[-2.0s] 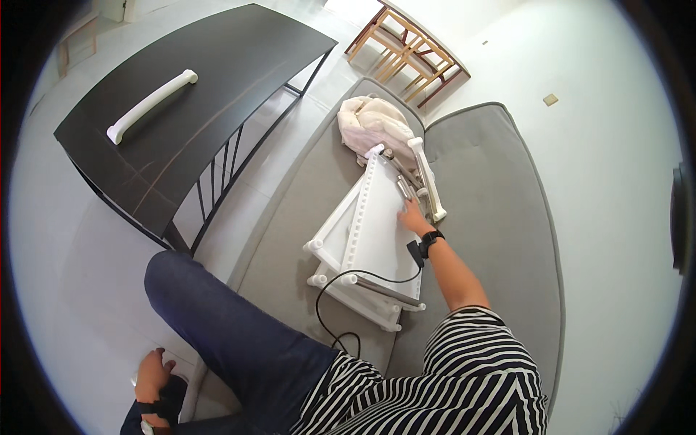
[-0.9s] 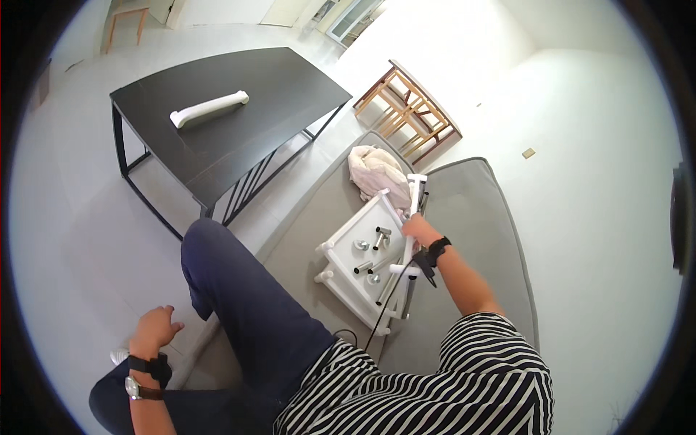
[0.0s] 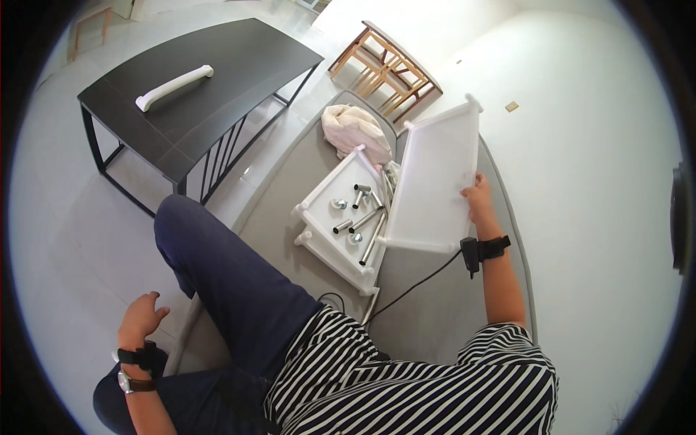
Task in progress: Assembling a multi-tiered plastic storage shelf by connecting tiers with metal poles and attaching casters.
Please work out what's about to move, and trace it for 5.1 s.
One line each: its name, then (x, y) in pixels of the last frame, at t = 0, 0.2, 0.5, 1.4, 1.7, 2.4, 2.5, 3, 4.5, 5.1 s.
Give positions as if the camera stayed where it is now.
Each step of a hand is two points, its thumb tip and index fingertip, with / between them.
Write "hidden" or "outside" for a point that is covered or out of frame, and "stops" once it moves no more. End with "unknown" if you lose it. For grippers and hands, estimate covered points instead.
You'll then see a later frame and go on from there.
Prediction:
white plastic shelf tray: (433, 179) (440, 170) (437, 164) hidden (38, 271) (89, 279) (92, 285) (113, 293) (96, 263) (102, 260)
long metal pole: hidden hidden hidden (55, 102) (45, 211) (85, 231) (84, 234) (101, 243) (284, 159) (395, 216)
right hand: (461, 192)/(467, 174) (468, 184)/(476, 167) (474, 175)/(480, 164) (197, 180)/(177, 155) (348, 200)/(349, 190) (359, 214)/(363, 201) (329, 192)/(331, 179) (82, 200)/(85, 196) (255, 149)/(246, 158) (399, 230)/(406, 229)

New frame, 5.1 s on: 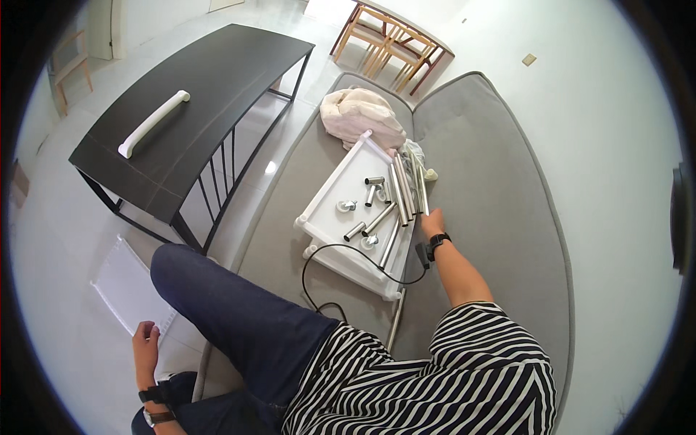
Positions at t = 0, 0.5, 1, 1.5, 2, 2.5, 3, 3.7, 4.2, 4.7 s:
caster wheel: (384, 196) (379, 191) (341, 186) (122, 323) (115, 336) (118, 338) (113, 342) (116, 346) (119, 349) (120, 352)
short metal tube: (370, 196) (370, 196) (347, 200) (131, 304) (135, 281) (136, 296) (145, 303) (151, 308) stops
left hand: (154, 329)/(154, 327) (157, 334)/(155, 331) (160, 326)/(160, 324) (141, 322)/(134, 310) (135, 325)/(127, 317) (122, 321)/(130, 316) (129, 326)/(128, 319) (135, 331)/(129, 324) (142, 335)/(137, 327) (144, 338)/(136, 327)
right hand: (422, 215)/(429, 213) (377, 195)/(385, 185) (353, 188)/(359, 182) (142, 315)/(134, 306) (137, 283)/(127, 261) (141, 295)/(134, 281) (146, 299)/(146, 292) (160, 315)/(154, 308) (159, 319)/(154, 311) (158, 321)/(150, 310)

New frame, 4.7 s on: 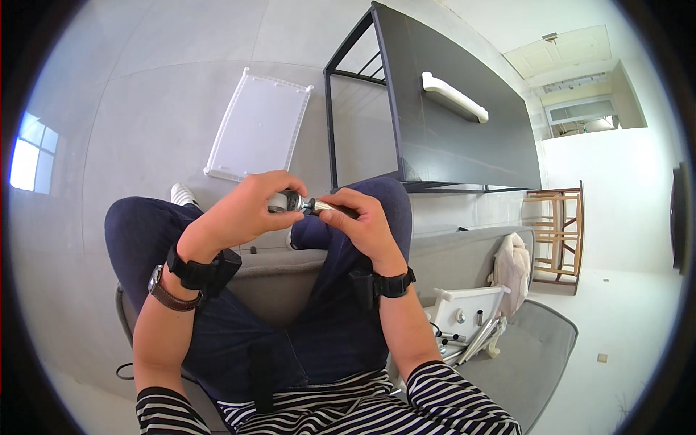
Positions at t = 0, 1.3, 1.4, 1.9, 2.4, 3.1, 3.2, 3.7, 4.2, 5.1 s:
caster wheel: (286, 202) (286, 203) (285, 206) (288, 209) (288, 208) (287, 209) (287, 205) (280, 203) (279, 201) (268, 201)
short metal tube: (332, 209) (326, 211) (326, 210) (326, 216) (326, 216) (327, 215) (325, 214) (323, 213) (322, 209) (315, 211)
left hand: (299, 215)/(301, 194) (301, 208)/(296, 203) (301, 208)/(293, 209) (300, 224)/(304, 203) (297, 220)/(300, 204) (299, 218)/(299, 206) (300, 213)/(300, 201) (295, 213)/(293, 199) (291, 208)/(288, 201) (273, 207)/(278, 195)
right hand: (322, 221)/(324, 202) (312, 219)/(320, 201) (313, 217)/(321, 202) (311, 224)/(313, 209) (311, 231)/(316, 213) (310, 230)/(314, 213) (310, 224)/(313, 209) (314, 223)/(317, 207) (315, 219)/(319, 185) (314, 222)/(318, 199)

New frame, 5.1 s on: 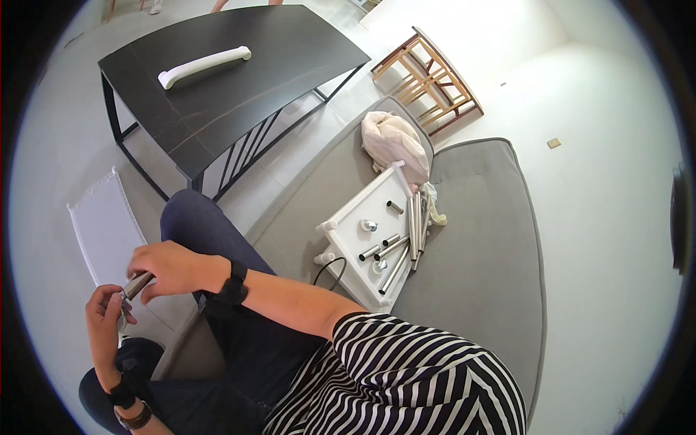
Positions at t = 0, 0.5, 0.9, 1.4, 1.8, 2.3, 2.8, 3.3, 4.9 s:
caster wheel: (120, 306) (162, 322) (188, 329) (397, 220) (393, 233) hidden hidden hidden hidden
short metal tube: (138, 285) (192, 317) (230, 328) (404, 230) (398, 238) hidden hidden hidden hidden
caster wheel: (369, 225) (369, 225) (369, 225) (369, 225) (369, 225) (369, 225) (367, 225) (313, 195) (86, 298)
short metal tube: (395, 207) (395, 207) (395, 207) (395, 207) (395, 207) (390, 205) (377, 223) (335, 204) (111, 271)
left hand: (124, 307)/(121, 295) (165, 317)/(165, 308) (210, 345)/(195, 316) (170, 310)/(167, 301) (166, 311)/(162, 304) (168, 303)/(165, 298) (166, 303)/(163, 297) (169, 309)/(164, 295) (96, 297)/(89, 276)
right hand: (142, 294)/(134, 273) (206, 335)/(195, 310) (234, 325)/(232, 333) (400, 205)/(399, 216) (395, 214)/(393, 226) (390, 209)/(397, 206) (369, 231)/(376, 224) (327, 207)/(332, 200) (125, 281)/(115, 267)

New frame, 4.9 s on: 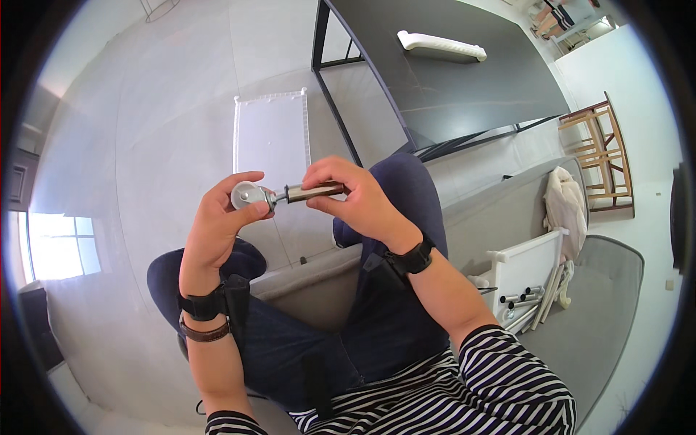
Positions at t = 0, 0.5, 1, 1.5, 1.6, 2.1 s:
short metal tube: (315, 191) (313, 202) (308, 203) (312, 201) stops
left hand: (264, 202)/(262, 176) (273, 213)/(269, 181) (270, 215)/(267, 176) (271, 213)/(267, 181) (269, 213)/(264, 180) (266, 212)/(258, 176)
right hand: (311, 205)/(309, 187) (311, 207)/(309, 193) (306, 217)/(308, 206) (306, 208)/(304, 186) (305, 216)/(302, 192) (309, 207)/(306, 156)

